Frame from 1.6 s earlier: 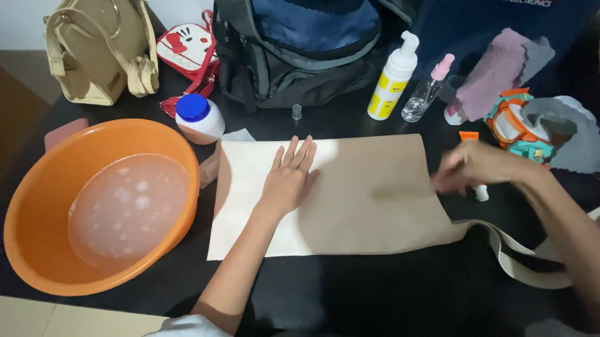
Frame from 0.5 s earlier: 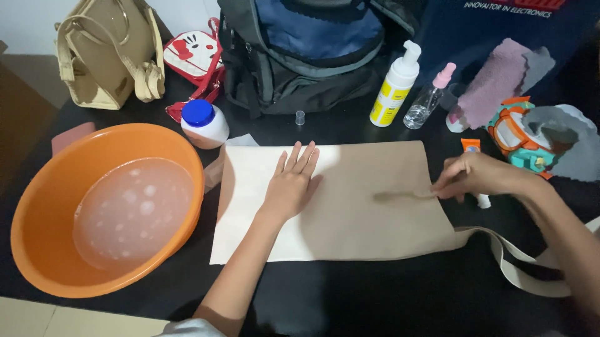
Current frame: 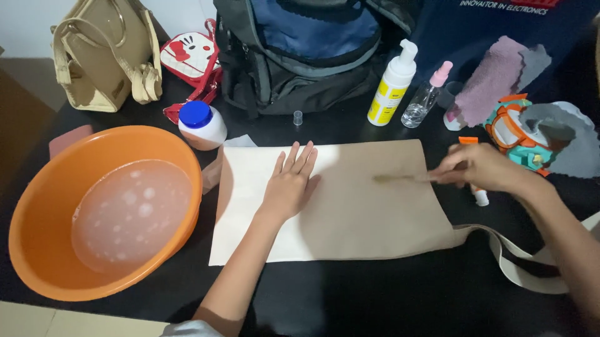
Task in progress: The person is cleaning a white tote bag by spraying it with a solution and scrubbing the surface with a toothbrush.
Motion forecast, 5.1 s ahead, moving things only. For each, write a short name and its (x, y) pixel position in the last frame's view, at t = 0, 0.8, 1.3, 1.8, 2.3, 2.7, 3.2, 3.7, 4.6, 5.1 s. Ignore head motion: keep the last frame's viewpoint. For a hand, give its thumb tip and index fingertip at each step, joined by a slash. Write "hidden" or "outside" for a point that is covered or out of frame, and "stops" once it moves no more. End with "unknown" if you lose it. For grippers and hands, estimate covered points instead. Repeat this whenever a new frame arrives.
white toothbrush with yellowish head: (428, 178) (437, 158) (413, 159) (414, 159) (440, 171) (461, 187) (474, 189) (494, 160) (443, 297) (380, 287)
right hand: (442, 183)/(433, 182) (446, 164)/(438, 158) (414, 167)/(410, 164) (424, 163)/(415, 157) (454, 178)/(440, 173) (492, 190)/(470, 189) (492, 192)/(479, 194) (511, 176)/(504, 159) outside (393, 325)/(394, 282)

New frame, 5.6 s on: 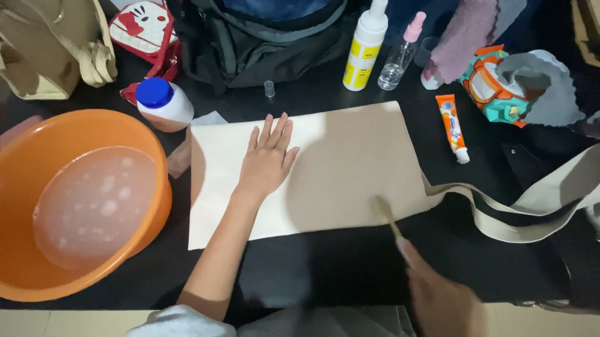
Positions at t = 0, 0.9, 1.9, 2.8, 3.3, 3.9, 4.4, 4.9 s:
white toothbrush with yellowish head: (402, 245) (385, 223) (94, 179) (186, 212) (431, 207) (370, 235) (399, 197) (373, 204)
right hand: (404, 277)/(402, 239) (393, 251)/(383, 216) (125, 185)/(126, 185) (218, 232)/(217, 227) (440, 245)/(433, 213) (387, 259)/(383, 223) (398, 227)/(398, 204) (382, 237)/(378, 203)

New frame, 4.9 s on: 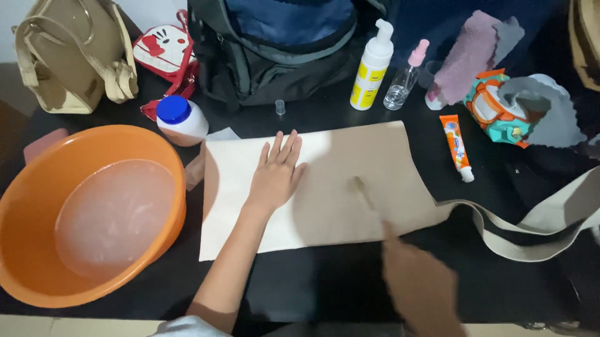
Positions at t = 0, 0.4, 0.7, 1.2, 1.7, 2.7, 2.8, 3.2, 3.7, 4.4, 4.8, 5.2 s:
white toothbrush with yellowish head: (382, 219) (400, 204) (377, 199) (423, 217) (437, 195) (408, 261) (397, 278) (430, 273) (411, 244) (445, 263) (421, 273) (444, 270)
right hand: (391, 253)/(387, 219) (396, 230)/(393, 204) (386, 220)/(379, 192) (425, 243)/(419, 216) (462, 216)/(437, 198) (425, 270)/(423, 306) (412, 275)/(418, 320) (437, 282)/(443, 298) (424, 279)/(421, 246) (458, 299)/(457, 262) (434, 276)/(432, 317) (442, 291)/(444, 286)

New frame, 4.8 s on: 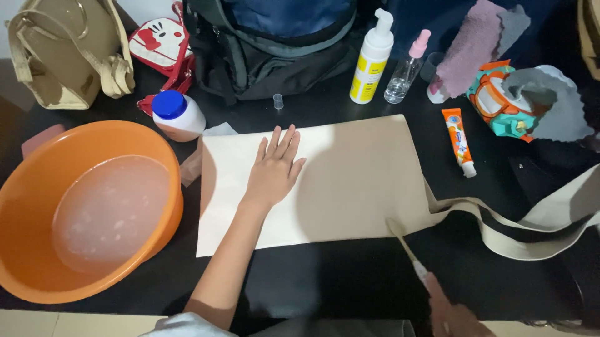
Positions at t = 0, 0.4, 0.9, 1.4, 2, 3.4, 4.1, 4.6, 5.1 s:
white toothbrush with yellowish head: (420, 269) (443, 266) (473, 261) (472, 239) (462, 231) (404, 218) (361, 209) (370, 194) (441, 170)
right hand: (433, 272)/(431, 312) (440, 287)/(443, 281) (497, 287)/(482, 259) (498, 258)/(485, 239) (490, 269)/(476, 240) (411, 243)/(406, 230) (385, 239)/(374, 211) (393, 211)/(379, 188) (469, 174)/(451, 168)

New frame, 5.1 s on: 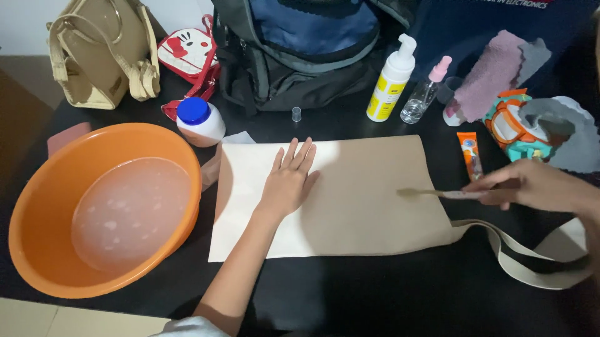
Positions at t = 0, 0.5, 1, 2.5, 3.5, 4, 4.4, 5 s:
white toothbrush with yellowish head: (457, 195) (461, 202) (472, 168) (416, 177) (414, 171) (421, 206) (422, 146) (440, 155)
right hand: (486, 201)/(467, 193) (485, 190)/(473, 195) (495, 172)/(479, 169) (438, 180)/(419, 176) (436, 180)/(421, 175) (431, 196)/(444, 200) (437, 156)/(423, 147) (467, 162)/(446, 154)

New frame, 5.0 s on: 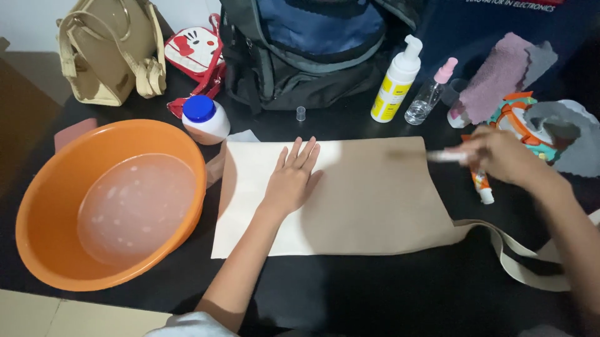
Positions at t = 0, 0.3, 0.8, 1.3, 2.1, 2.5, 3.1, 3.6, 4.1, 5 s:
white toothbrush with yellowish head: (444, 156) (450, 180) (463, 149) (477, 185) (168, 180) (177, 182) (187, 185) (195, 187) (222, 179) (203, 180)
right hand: (471, 164)/(450, 156) (478, 182)/(460, 180) (490, 160)/(471, 145) (507, 188)/(484, 181) (187, 184)/(172, 172) (188, 205)/(180, 198) (188, 204)/(179, 205) (201, 180)/(207, 183) (245, 176)/(252, 156) (244, 193)/(240, 177)

